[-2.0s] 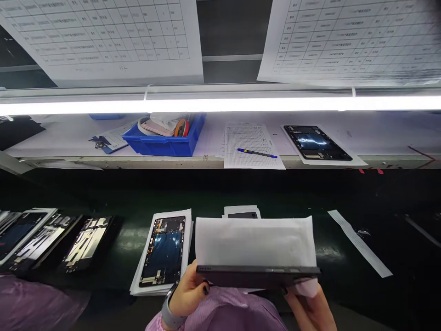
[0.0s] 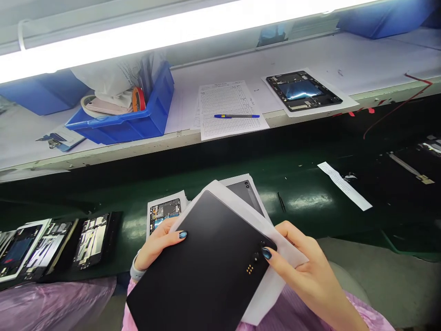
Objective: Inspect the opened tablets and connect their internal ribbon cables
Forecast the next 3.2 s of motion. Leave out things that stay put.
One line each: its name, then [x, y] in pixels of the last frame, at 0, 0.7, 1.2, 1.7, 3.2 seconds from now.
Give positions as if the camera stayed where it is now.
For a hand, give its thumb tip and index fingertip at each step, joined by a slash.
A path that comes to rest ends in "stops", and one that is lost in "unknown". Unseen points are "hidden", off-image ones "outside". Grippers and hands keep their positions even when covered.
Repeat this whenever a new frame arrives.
black opened tablet: [203, 267] [203, 268] [221, 217] [223, 203] [227, 221]
white protective sheet: [267, 291] [266, 291] [186, 256] [210, 243] [198, 253]
left hand: [188, 232]/[194, 229] [188, 231]/[193, 231] [193, 205]/[199, 203] [189, 199]/[206, 193] [197, 212]/[213, 210]
right hand: [265, 246]/[266, 257] [263, 237]/[268, 253] [265, 224]/[263, 214] [240, 224]/[240, 206] [259, 225]/[260, 232]

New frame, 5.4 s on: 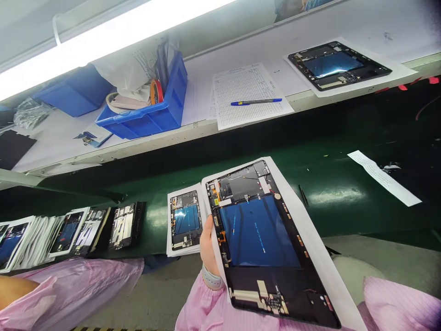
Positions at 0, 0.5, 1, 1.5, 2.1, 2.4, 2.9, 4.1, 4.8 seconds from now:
black opened tablet: [260, 239] [263, 240] [261, 238] [262, 236] [267, 242] [266, 240] [265, 240] [222, 220] [184, 222]
white protective sheet: [310, 234] [313, 237] [312, 237] [313, 235] [320, 240] [318, 239] [315, 227] [250, 216] [204, 220]
left hand: [215, 215]/[230, 211] [219, 216]/[233, 214] [217, 218]/[233, 217] [217, 221]/[230, 219] [230, 216]/[249, 220] [230, 219]/[250, 223] [230, 228]/[241, 232] [201, 207]/[203, 204] [171, 209]/[173, 210]

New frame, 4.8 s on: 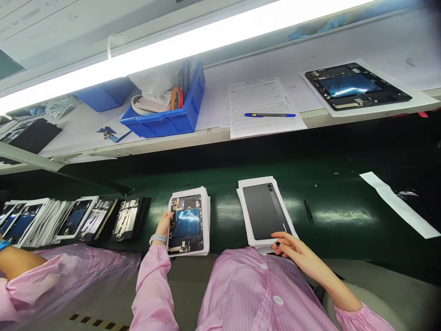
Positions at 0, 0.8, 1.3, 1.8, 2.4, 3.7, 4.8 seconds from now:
black opened tablet: [266, 211] [266, 211] [266, 211] [266, 211] [267, 212] [273, 217] [276, 228]
white protective sheet: [285, 211] [285, 211] [285, 211] [286, 211] [286, 211] [246, 217] [242, 237]
left hand: [174, 208]/[176, 210] [217, 211]/[221, 211] [230, 227]/[228, 223] [252, 224]/[251, 225] [254, 222]/[254, 224] [263, 229]/[267, 223] [249, 220]/[263, 227]
right hand: [278, 244]/[272, 238] [283, 242]/[276, 236] [295, 229]/[294, 228] [291, 230]/[294, 235] [290, 233]/[292, 234] [301, 228]/[302, 217] [297, 229]/[292, 230]

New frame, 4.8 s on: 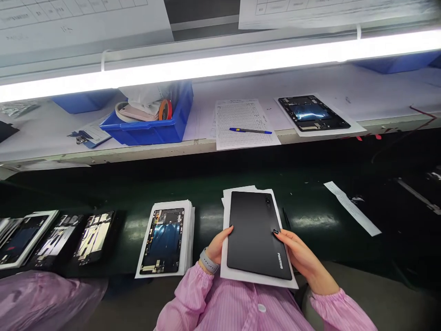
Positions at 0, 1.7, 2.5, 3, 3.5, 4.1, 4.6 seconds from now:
black opened tablet: [256, 234] [254, 231] [258, 249] [264, 256] [271, 226] [272, 257] [217, 264]
white protective sheet: [225, 246] [295, 244] [251, 278] [253, 281] [263, 195] [272, 238] [273, 270]
left hand: [233, 229]/[246, 235] [233, 232]/[242, 232] [249, 236]/[260, 251] [257, 243]/[266, 253] [250, 242]/[254, 235] [241, 253]/[243, 244] [208, 225]/[215, 217]
right hand: [275, 234]/[271, 236] [290, 224]/[292, 231] [259, 240]/[256, 233] [261, 241]/[257, 234] [283, 230]/[287, 218] [281, 254]/[287, 247] [283, 240]/[271, 230]

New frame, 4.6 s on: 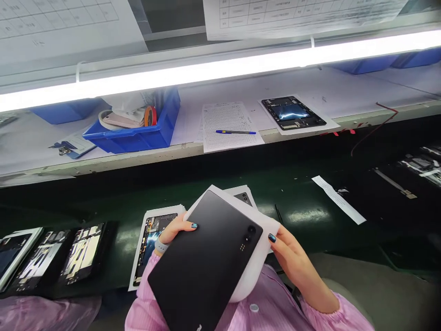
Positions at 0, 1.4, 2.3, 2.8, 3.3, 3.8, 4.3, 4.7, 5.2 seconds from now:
black opened tablet: [205, 262] [214, 241] [239, 212] [230, 229] [230, 229] [231, 229] [227, 229] [226, 226] [225, 225]
white protective sheet: [256, 262] [247, 236] [230, 259] [214, 268] [201, 272] [200, 269] stops
left hand: [197, 226]/[205, 217] [204, 213]/[207, 215] [207, 215]/[214, 212] [213, 222]/[220, 222] [205, 228]/[210, 228] [204, 222]/[212, 220] [203, 217]/[218, 214] stops
right hand: [268, 233]/[258, 225] [289, 236]/[281, 234] [261, 225]/[257, 217] [252, 255]/[232, 253] [261, 233]/[257, 239] [258, 235]/[252, 235] [254, 247]/[249, 238] [243, 263]/[233, 264] [243, 260]/[234, 261]

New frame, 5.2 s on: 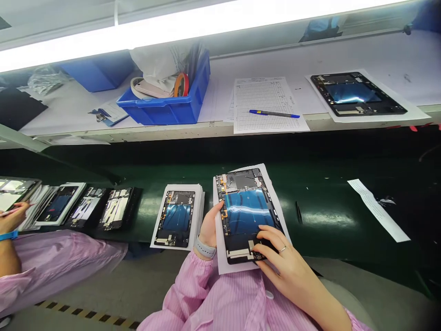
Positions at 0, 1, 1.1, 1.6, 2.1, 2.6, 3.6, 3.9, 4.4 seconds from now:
black opened tablet: [248, 214] [253, 221] [253, 222] [255, 227] [256, 228] [257, 227] [253, 228] [249, 227] [243, 226]
white protective sheet: [221, 248] [217, 250] [217, 251] [217, 251] [297, 221] [298, 221] [292, 224] [288, 224] [275, 223]
left hand: [225, 202]/[241, 203] [229, 205]/[248, 209] [229, 205]/[246, 207] [225, 204]/[243, 206] [222, 204]/[239, 210] [222, 205]/[243, 210] [219, 207]/[234, 210] [220, 206]/[234, 207] [217, 203]/[215, 192]
right hand: [264, 253]/[254, 251] [257, 263]/[249, 273] [256, 265]/[248, 274] [289, 232]/[293, 210] [290, 253]/[280, 250] [289, 252]/[282, 246] [283, 252]/[276, 248] [279, 249]/[271, 243] [267, 242]/[260, 232]

